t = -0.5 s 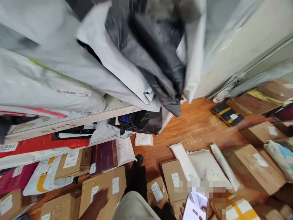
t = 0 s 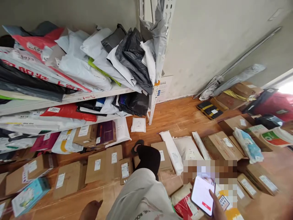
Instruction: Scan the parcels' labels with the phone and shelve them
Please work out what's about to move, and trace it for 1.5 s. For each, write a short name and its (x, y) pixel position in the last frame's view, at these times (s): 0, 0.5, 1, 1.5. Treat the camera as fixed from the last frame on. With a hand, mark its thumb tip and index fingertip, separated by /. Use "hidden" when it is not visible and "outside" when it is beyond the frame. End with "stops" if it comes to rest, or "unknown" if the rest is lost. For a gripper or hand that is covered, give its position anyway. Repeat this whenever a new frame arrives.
smartphone: (203, 194) (162, 180) outside outside
left hand: (106, 196)/(101, 208) (147, 181)/(155, 176) outside/(117, 212) outside
right hand: (206, 192)/(204, 184) (164, 186)/(166, 171) outside outside

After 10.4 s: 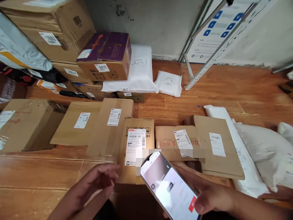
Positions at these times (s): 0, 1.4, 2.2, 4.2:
smartphone: (169, 188) outside outside (90, 129)
left hand: (110, 177)/(109, 165) (106, 164)/(112, 156) (105, 165)/(109, 158) (35, 157)/(39, 155)
right hand: (201, 216)/(160, 171) outside/(114, 196) outside/(119, 188) (98, 128)/(96, 124)

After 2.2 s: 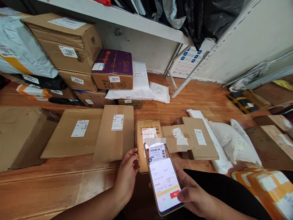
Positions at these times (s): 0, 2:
smartphone: (163, 177) (106, 132)
left hand: (137, 154)/(136, 150) (72, 157)/(71, 157)
right hand: (178, 201)/(160, 160) (115, 130)/(110, 128)

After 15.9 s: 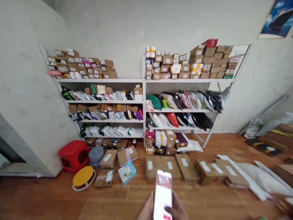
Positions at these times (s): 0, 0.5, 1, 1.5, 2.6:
smartphone: (163, 196) (99, 183) (94, 179) (97, 174) (95, 173)
left hand: (156, 187)/(165, 190) (88, 181)/(99, 176) (86, 179)/(94, 173) (88, 174)/(97, 169) (82, 189)/(93, 170)
right hand: (161, 191)/(162, 177) (98, 182)/(103, 175) (96, 183)/(98, 170) (95, 179)/(100, 167) (96, 174)/(98, 166)

